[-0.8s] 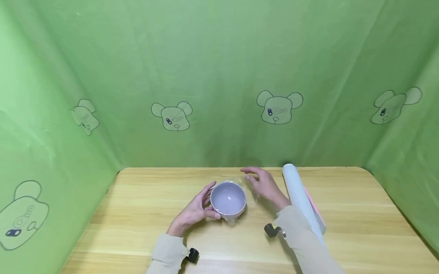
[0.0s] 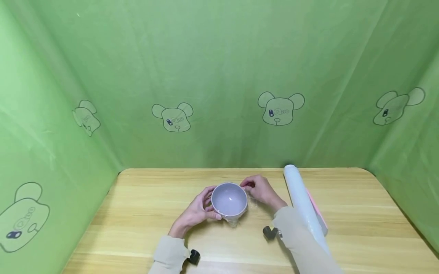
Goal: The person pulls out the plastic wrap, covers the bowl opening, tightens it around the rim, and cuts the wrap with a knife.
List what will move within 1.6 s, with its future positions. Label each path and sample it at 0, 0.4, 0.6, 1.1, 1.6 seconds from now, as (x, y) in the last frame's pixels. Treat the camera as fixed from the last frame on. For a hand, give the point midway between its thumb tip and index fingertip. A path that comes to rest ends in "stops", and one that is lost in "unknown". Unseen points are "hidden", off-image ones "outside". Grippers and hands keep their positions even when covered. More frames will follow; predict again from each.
right hand: (252, 187) (261, 177) (263, 176) (253, 189) (257, 193)

